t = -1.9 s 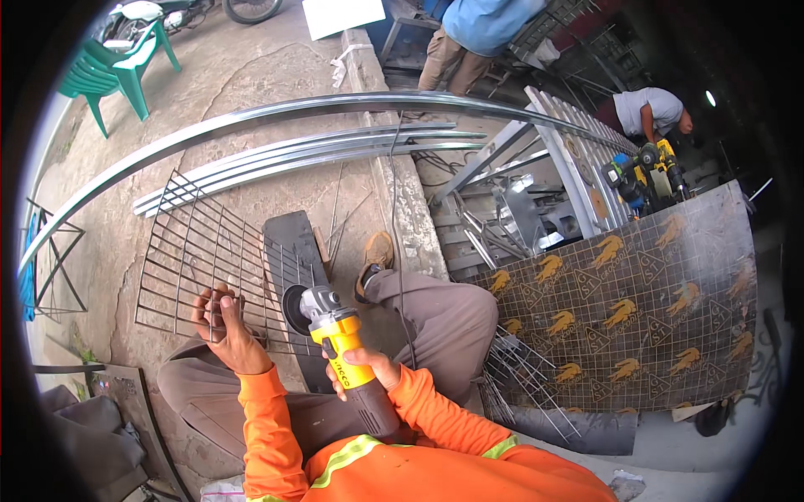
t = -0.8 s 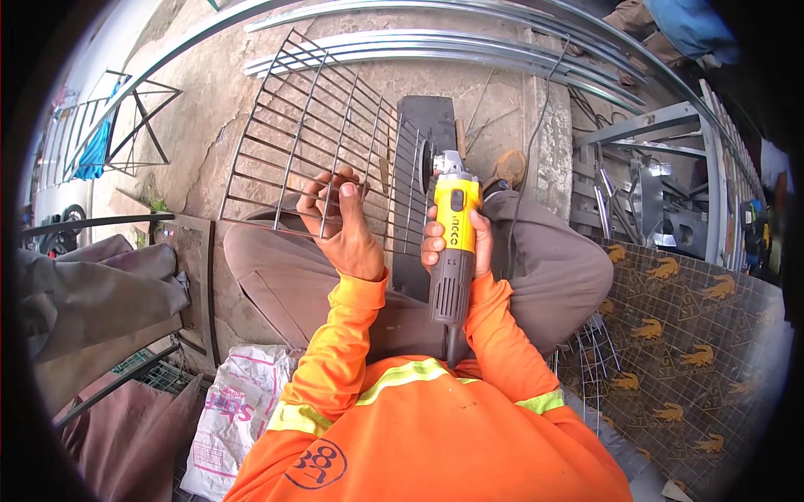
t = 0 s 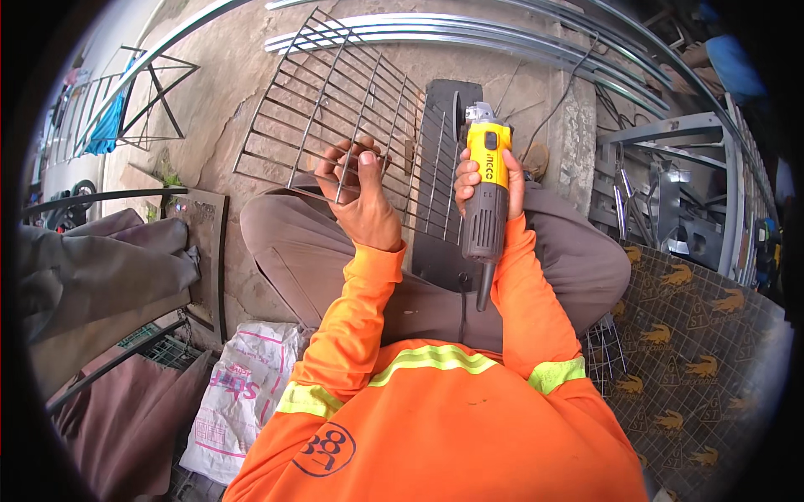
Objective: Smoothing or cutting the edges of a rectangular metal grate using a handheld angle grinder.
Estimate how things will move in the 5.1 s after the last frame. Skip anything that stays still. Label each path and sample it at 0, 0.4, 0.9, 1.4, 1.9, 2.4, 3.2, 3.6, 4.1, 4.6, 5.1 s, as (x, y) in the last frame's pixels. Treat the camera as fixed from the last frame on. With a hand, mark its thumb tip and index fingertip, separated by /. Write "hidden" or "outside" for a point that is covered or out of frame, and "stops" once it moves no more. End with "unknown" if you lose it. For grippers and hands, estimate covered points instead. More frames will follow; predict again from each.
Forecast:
yellow angle grinder: (486, 176) (481, 266) (490, 298) (490, 162) (489, 180) (491, 295) (541, 294) (555, 261) (542, 260) (567, 250) (600, 263)
rectangular wire grate: (348, 123) (357, 130) (358, 128) (357, 125) (350, 131) (356, 116) (432, 137) (427, 142) stops
left hand: (366, 154)/(344, 145) (358, 150)/(334, 142) (354, 140)/(333, 134) (357, 148)/(328, 142) (339, 134)/(314, 129) (325, 115)/(308, 112) (409, 172)/(383, 184) (512, 366)/(531, 335) (519, 350)/(519, 314) (487, 286)/(480, 267) (415, 157)/(423, 141)
right hand: (508, 156)/(470, 157) (504, 254)/(460, 256) (511, 288)/(466, 293) (496, 144)/(470, 155) (483, 161)/(471, 174) (485, 302)/(471, 295) (534, 318)/(520, 290) (554, 269)/(532, 248) (525, 273)/(536, 239) (553, 278)/(552, 258) (591, 284)/(585, 260)

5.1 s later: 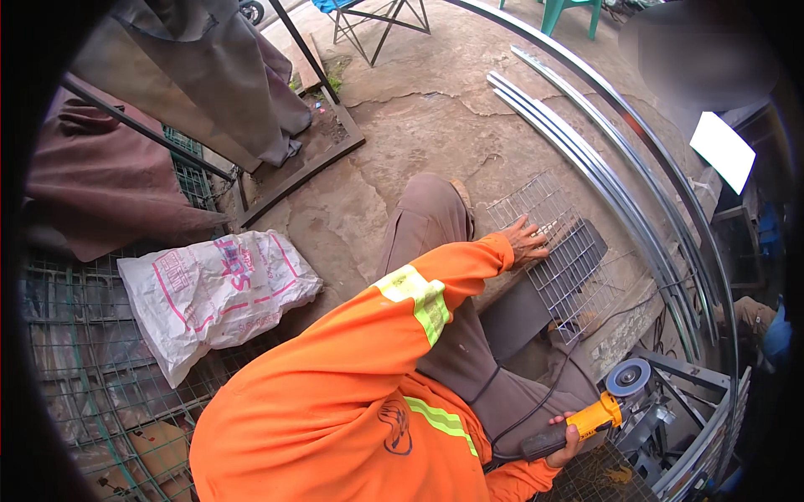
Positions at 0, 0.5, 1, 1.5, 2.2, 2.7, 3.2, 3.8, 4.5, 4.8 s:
yellow angle grinder: (590, 418) (591, 414) (588, 404) (586, 402) (589, 400) (592, 398) (611, 382) (597, 392) stops
rectangular wire grate: (553, 248) (496, 116) (371, 236) (381, 166) stops
left hand: (529, 254)/(544, 248) (460, 120)/(456, 114) (343, 225)/(347, 234) (334, 74)/(326, 77) outside (501, 457)/(486, 463) outside/(596, 501) outside outside outside
right hand: (575, 428)/(580, 410) (575, 425)/(587, 402) (580, 416)/(582, 400) (576, 415)/(575, 404) (575, 415)/(571, 405) (573, 410)/(568, 400) (571, 412)/(568, 402) (569, 405)/(566, 395) (565, 401)/(564, 388) (569, 407)/(567, 395)

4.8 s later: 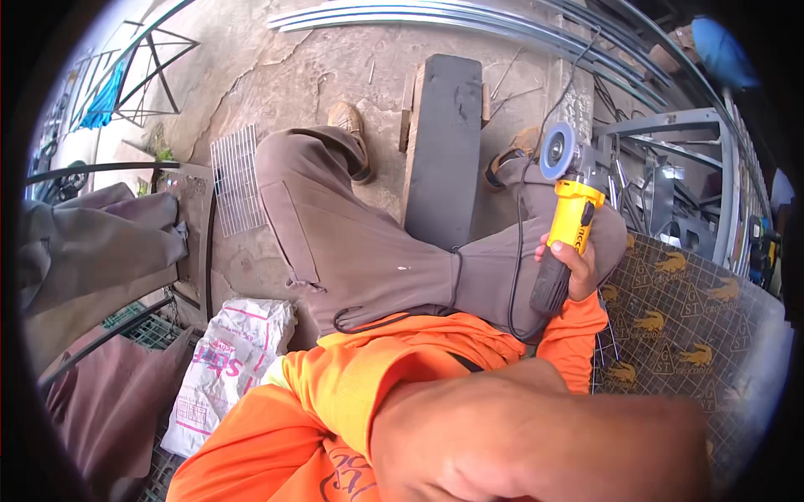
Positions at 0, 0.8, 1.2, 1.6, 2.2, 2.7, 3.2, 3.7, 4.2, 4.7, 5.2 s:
yellow angle grinder: (570, 222) (566, 211) (577, 220) (614, 136) (577, 150) (579, 170) (574, 160) stops
rectangular wire grate: hidden hidden hidden hidden hidden hidden hidden (540, 309) (551, 331) (567, 300) (659, 293)
right hand: (559, 243)/(550, 230) (551, 241)/(548, 219) (541, 237)/(544, 211) (617, 123)/(597, 119) (578, 157)/(558, 148) (564, 186)/(577, 188) (542, 251)/(552, 248) (518, 317)/(522, 326) (533, 338)/(534, 339) (550, 343)/(557, 342) (683, 344)/(684, 341)

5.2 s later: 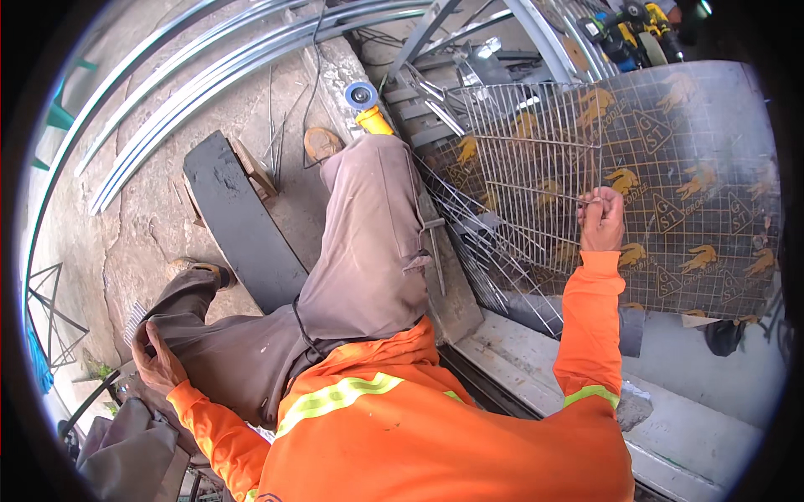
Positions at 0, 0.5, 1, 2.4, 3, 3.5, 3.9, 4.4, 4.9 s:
rectangular wire grate: (534, 169) (412, 83) (249, 199) (247, 146) (231, 180) (258, 215) (215, 234) (227, 211) (252, 186)
left hand: (146, 325)/(144, 326) (166, 308)/(169, 295) (202, 274)/(197, 255) (154, 247)/(147, 241) (175, 269)/(172, 264) (175, 253)/(177, 235) (177, 251)/(183, 230) (178, 247)/(184, 221) (194, 234)/(192, 207)
right hand: (595, 197)/(594, 192) (526, 73)/(517, 68) (301, 151)/(299, 147) (304, 103)/(269, 125) (338, 69)/(255, 102) (315, 150)/(278, 140) (265, 184)/(256, 191) (290, 176)/(282, 170) (345, 120)/(329, 130)

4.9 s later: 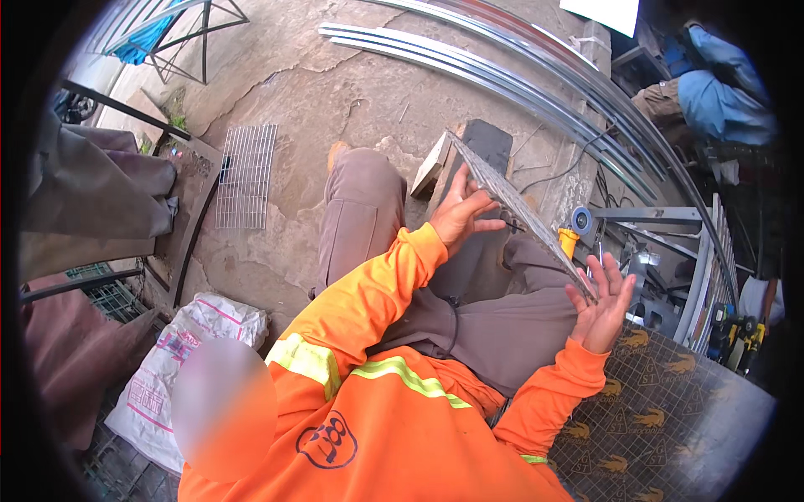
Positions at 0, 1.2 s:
rectangular wire grate: (518, 211) (494, 201)
left hand: (487, 196)/(468, 163) (448, 165)/(495, 177)
right hand: (636, 278)/(606, 256) (506, 268)/(518, 229)

